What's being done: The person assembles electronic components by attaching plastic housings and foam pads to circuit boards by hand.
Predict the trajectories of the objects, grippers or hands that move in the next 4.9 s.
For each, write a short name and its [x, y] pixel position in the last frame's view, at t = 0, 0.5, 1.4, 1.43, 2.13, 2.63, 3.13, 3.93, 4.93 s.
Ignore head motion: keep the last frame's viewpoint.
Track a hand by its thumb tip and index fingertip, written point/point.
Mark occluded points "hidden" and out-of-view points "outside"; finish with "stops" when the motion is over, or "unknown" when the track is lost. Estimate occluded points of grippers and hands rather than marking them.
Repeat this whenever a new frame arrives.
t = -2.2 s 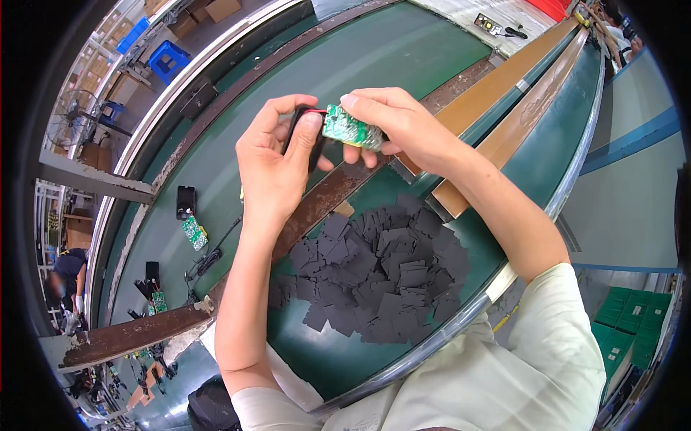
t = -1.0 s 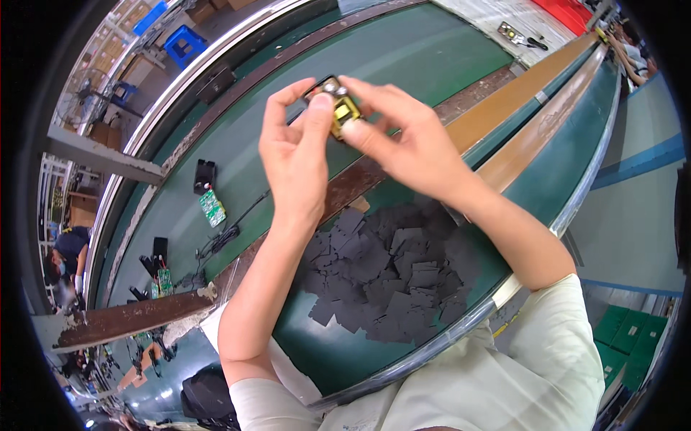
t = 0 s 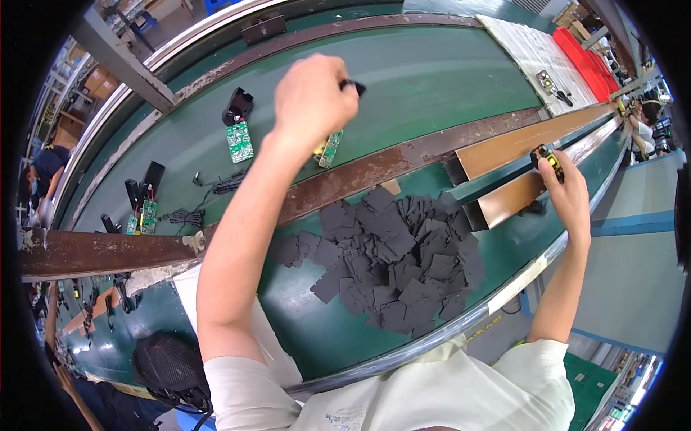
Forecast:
black adapter housing with circuit board and cable: [337, 127] [411, 95] [436, 102] [433, 106] [421, 104] [450, 103] [457, 86] [526, 164] [528, 170]
black adapter housing with circuit board and cable: [239, 124] [239, 124] [239, 124] [239, 124] [239, 124] [239, 124] [239, 124] [316, 34] [415, 83]
left hand: [345, 89]/[338, 90] [380, 56]/[375, 73] [432, 114]/[429, 91] [431, 113]/[428, 93] [407, 90]/[408, 70] [433, 113]/[426, 87] [399, 76]/[393, 70] [294, 41]/[291, 33] [399, 103]/[398, 71]
right hand: [541, 167]/[551, 156] [371, 199]/[396, 193] [439, 96]/[436, 102] [438, 97]/[435, 103] [416, 114]/[414, 121] [426, 106]/[438, 91] [445, 94]/[440, 59] [512, 161]/[522, 138] [440, 105]/[439, 105]

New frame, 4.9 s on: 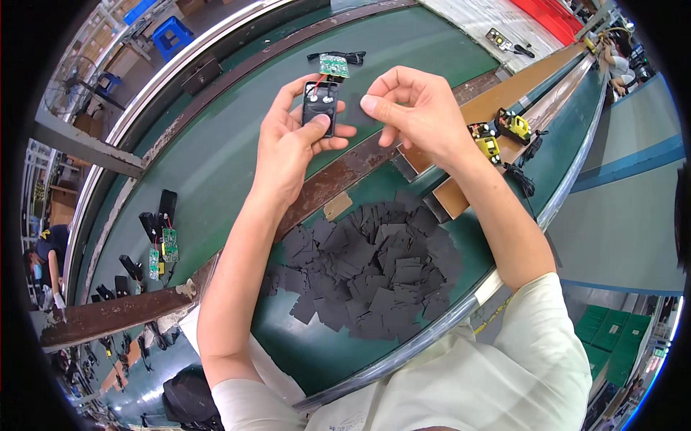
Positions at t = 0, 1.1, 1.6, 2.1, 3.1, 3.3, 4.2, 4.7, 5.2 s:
black adapter housing with circuit board and cable: [323, 95] [344, 119] [344, 114] [354, 106] [470, 147] [474, 146] [489, 141] stops
black adapter housing with circuit board and cable: [168, 223] [168, 223] [168, 223] [168, 223] [185, 194] [152, 115] [282, 93] [335, 112] [343, 118]
black foam pad: hidden hidden hidden hidden hidden hidden [347, 152] [336, 121] [327, 120]
left hand: [326, 114]/[321, 81] [332, 116]/[327, 101] [324, 109]/[319, 89] [353, 122]/[341, 90] [184, 163]/[183, 148] [153, 110]/[154, 97] [277, 102]/[277, 94] [355, 117]/[349, 93] [345, 104]/[345, 90]
right hand: [367, 103]/[369, 103] [363, 94]/[353, 125] [337, 124]/[347, 113] [345, 115]/[355, 82] [463, 158]/[469, 132] [435, 144]/[441, 125] [342, 143]/[343, 147] [358, 101]/[359, 98] [364, 87]/[353, 105]

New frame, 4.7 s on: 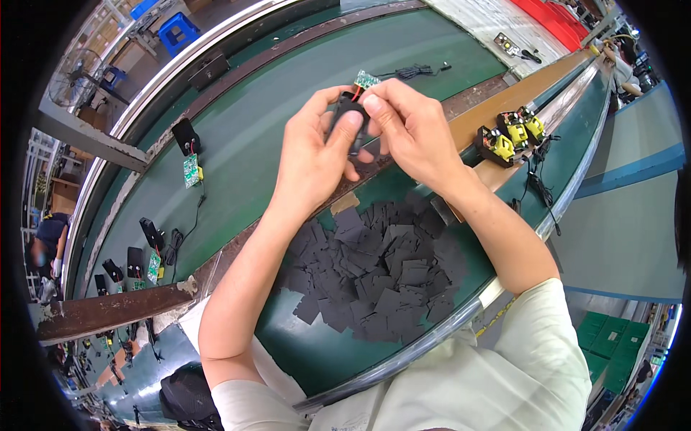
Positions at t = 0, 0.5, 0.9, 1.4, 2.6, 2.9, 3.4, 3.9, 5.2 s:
black adapter housing with circuit board and cable: [351, 110] [360, 116] [351, 119] [355, 108] [355, 101] [375, 87] [465, 171] [521, 126] [515, 134]
black adapter housing with circuit board and cable: [189, 152] [189, 152] [189, 152] [189, 152] [189, 152] [189, 152] [189, 152] [195, 75] [365, 113]
left hand: [366, 117]/[360, 93] [357, 103]/[356, 90] [340, 102]/[337, 84] [332, 106]/[329, 86] [347, 105]/[338, 82] [340, 100]/[334, 72] [216, 98]/[194, 98] [192, 66]/[199, 78] [365, 115]/[360, 96]
right hand: [369, 101]/[370, 98] [376, 87]/[364, 105] [371, 94]/[358, 119] [342, 124]/[355, 112] [350, 115]/[356, 84] [384, 86]/[372, 62] [460, 176]/[476, 140] [499, 127]/[510, 112] [376, 87]/[381, 92]

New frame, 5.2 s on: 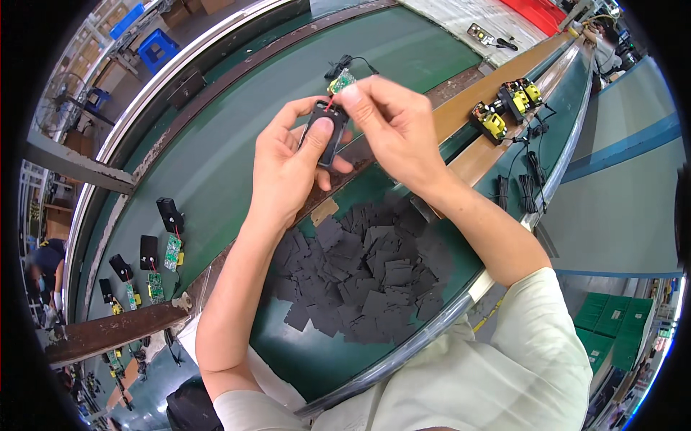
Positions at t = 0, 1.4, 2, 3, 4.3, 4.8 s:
black adapter housing with circuit board and cable: [529, 93] [529, 93] hidden [538, 92] [560, 75] [561, 59]
black adapter housing with circuit board and cable: [515, 99] [515, 99] hidden [525, 95] [556, 77] [555, 63]
black adapter housing with circuit board and cable: [473, 136] [473, 136] hidden [506, 103] [550, 79] [551, 66]
black adapter housing with circuit board and cable: [489, 123] [489, 123] hidden [498, 111] [544, 80] [547, 69]
black adapter housing with circuit board and cable: [330, 119] [314, 108] [492, 42] [484, 120] [539, 83] [543, 72]
black adapter housing with circuit board and cable: [172, 231] [172, 231] [172, 231] [172, 231] [172, 231] [204, 208]
left hand: [334, 120]/[329, 102] [300, 108]/[288, 91] [342, 159]/[343, 145] [345, 163]/[349, 142] [350, 162]/[355, 141] [201, 172]/[211, 162]
right hand: [343, 92]/[348, 95] [314, 134]/[311, 99] [462, 52]/[487, 27] [482, 135]/[514, 101] [529, 85]/[528, 84] [330, 223]/[331, 206]

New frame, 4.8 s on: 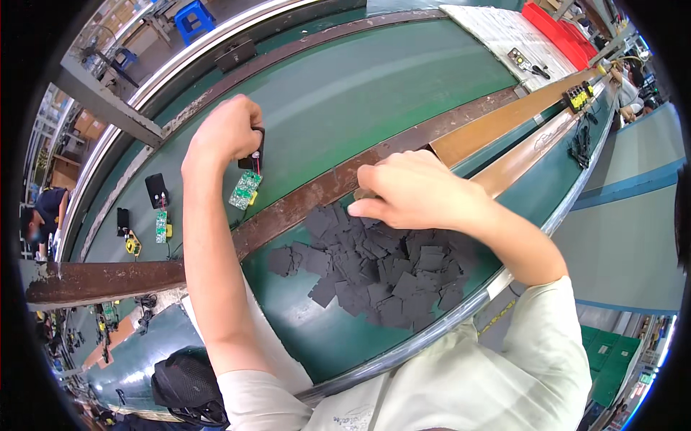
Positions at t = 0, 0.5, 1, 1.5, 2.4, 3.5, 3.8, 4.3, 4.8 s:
black adapter housing with circuit board and cable: [249, 167] [314, 44] [392, 86] [412, 97] [432, 97] [388, 106] [384, 104] hidden hidden
black foam pad: hidden [373, 182] [394, 105] [369, 113] hidden hidden hidden hidden hidden
left hand: [245, 134]/[256, 128] [253, 34]/[254, 43] [367, 106]/[361, 78] [378, 94]/[376, 87] [388, 111]/[381, 85] [353, 118]/[356, 103] [347, 108]/[355, 99] [348, 104]/[353, 97] [275, 100]/[306, 100]
right hand: [370, 205]/[373, 189] [365, 169]/[368, 164] [400, 101]/[405, 105] [409, 87]/[403, 75] [386, 105]/[396, 91] [364, 134]/[367, 102] [356, 129]/[363, 103] [337, 121]/[339, 103] [304, 129]/[318, 114]

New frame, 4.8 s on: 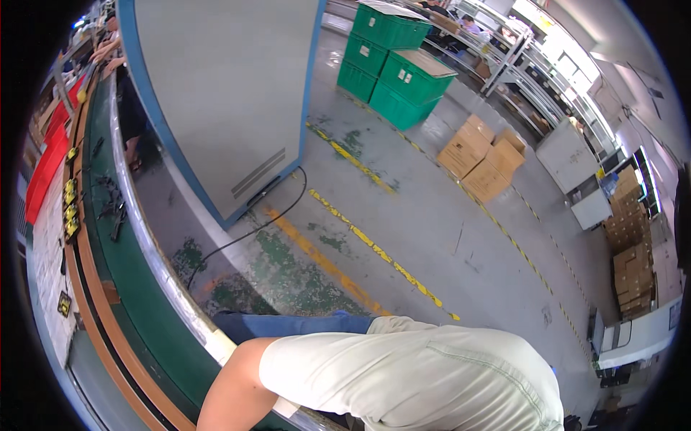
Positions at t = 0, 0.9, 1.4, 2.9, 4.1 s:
black adapter housing with circuit board and cable: hidden hidden [53, 301] [106, 284] [106, 284]
right hand: outside outside [74, 323]/[59, 276] [114, 409]/[111, 398] outside

